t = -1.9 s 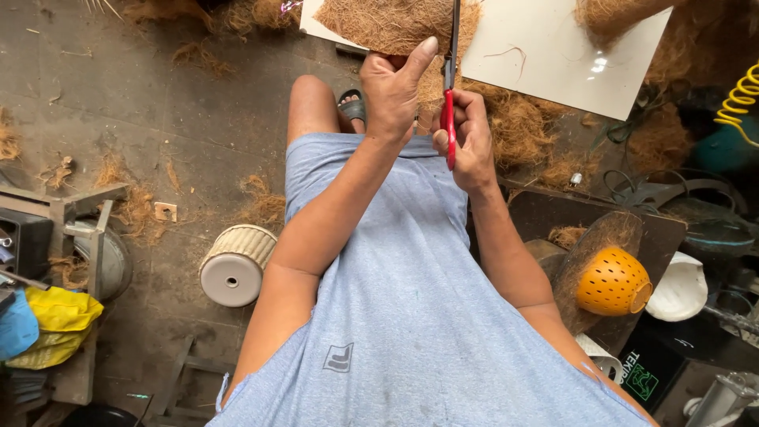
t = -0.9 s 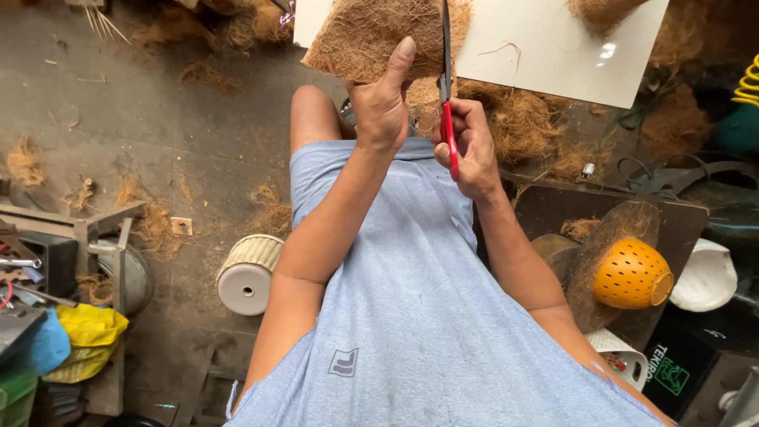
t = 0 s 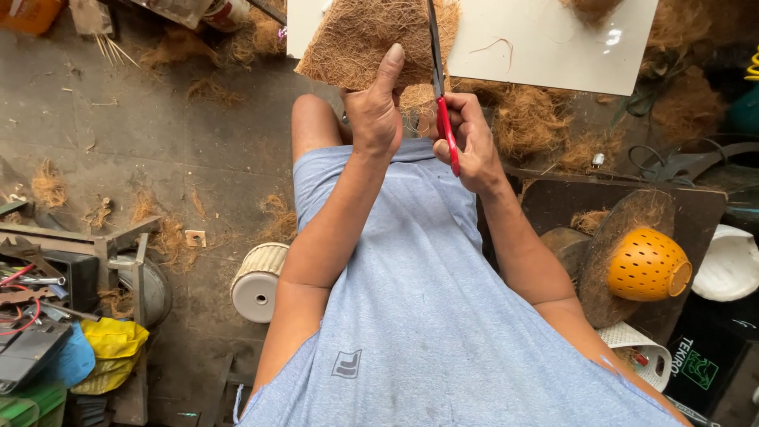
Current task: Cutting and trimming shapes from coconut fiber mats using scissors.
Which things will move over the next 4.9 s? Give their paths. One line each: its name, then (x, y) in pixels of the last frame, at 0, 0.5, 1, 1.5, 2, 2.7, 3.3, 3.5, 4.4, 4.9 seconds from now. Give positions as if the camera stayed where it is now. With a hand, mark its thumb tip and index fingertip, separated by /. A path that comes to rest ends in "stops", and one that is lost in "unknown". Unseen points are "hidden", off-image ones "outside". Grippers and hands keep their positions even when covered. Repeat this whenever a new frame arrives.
red-handled scissors: (439, 90) (440, 90) (441, 93) (448, 91) (453, 100) (439, 114) (445, 115) (447, 113) (460, 81) (525, 9)
leaf-shaped coconut fiber mat: (374, 42) (375, 44) (377, 48) (385, 55) (389, 65) (377, 88) (389, 103) (393, 101) (407, 76) (392, 36)
left hand: (401, 53)/(378, 35) (401, 56)/(379, 38) (403, 65)/(380, 44) (409, 77)/(385, 51) (336, 88)/(345, 41) (384, 36)/(373, 52) (394, 47)/(395, 64) (397, 44)/(392, 64) (418, 17)/(405, 36) outside
right hand: (433, 144)/(438, 105) (432, 142)/(440, 104) (434, 150)/(442, 109) (437, 147)/(447, 105) (450, 155)/(454, 117) (447, 172)/(447, 126) (452, 173)/(449, 123) (451, 170)/(451, 122) (459, 142)/(463, 97) (499, 50)/(533, 15)

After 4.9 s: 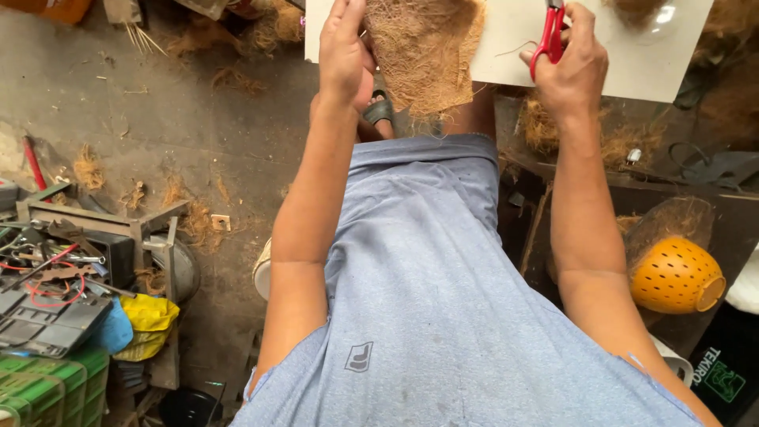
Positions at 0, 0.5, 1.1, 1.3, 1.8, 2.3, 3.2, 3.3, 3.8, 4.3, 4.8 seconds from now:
red-handled scissors: (554, 12) (554, 4) (532, 27) stops
leaf-shaped coconut fiber mat: (409, 42) (379, 42) (375, 46) (374, 47) (353, 59) (381, 57) (409, 67) (406, 69) (400, 68) (396, 64) (411, 57)
left hand: outside (338, 36)/(341, 24) (337, 38)/(339, 27) (332, 41)/(333, 29) (296, 51)/(292, 36) (327, 38)/(296, 20) (401, 104)/(403, 94) (395, 103)/(399, 97) (389, 102)/(395, 100) (401, 100)/(390, 72) (386, 102)/(392, 92)
right hand: (524, 52)/(563, 16) (533, 42)/(563, 8) (417, 120)/(416, 105) (391, 127)/(394, 104) (395, 115)/(400, 94) (411, 103)/(423, 88) (415, 105)/(427, 94) (415, 107)/(426, 94) (409, 94)/(409, 94) (410, 98)/(409, 101) (441, 76)/(432, 75)

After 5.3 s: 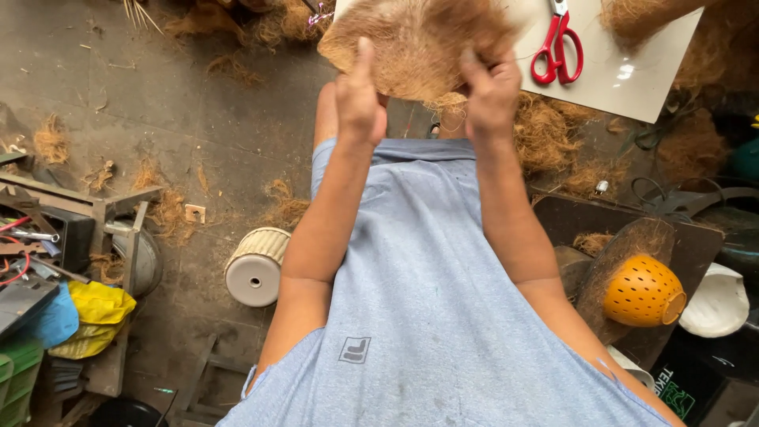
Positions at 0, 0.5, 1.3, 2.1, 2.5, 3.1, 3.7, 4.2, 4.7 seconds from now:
red-handled scissors: (560, 20) (560, 20) (560, 20) (560, 20) (559, 19) (566, 30) (489, 87) (488, 89) (534, 60)
leaf-shaped coconut fiber mat: (417, 45) (418, 41) (428, 45) (420, 64) (415, 60) (415, 50) (423, 50) (424, 52) (398, 38)
left hand: (375, 46)/(373, 36) (349, 47)/(366, 35) (362, 38)/(369, 20) (387, 52)/(384, 48) (382, 52)/(380, 48) (384, 50)/(380, 37) (392, 51)/(390, 47) (394, 52)/(392, 39) (370, 54)/(364, 53)
right hand: (465, 52)/(471, 51) (493, 34)/(500, 38) (462, 57)/(464, 47) (477, 69)/(470, 72) (562, 72)/(565, 43) (549, 67)/(554, 61) (474, 133)/(477, 118) (472, 135)/(478, 123) (509, 102)/(520, 97)

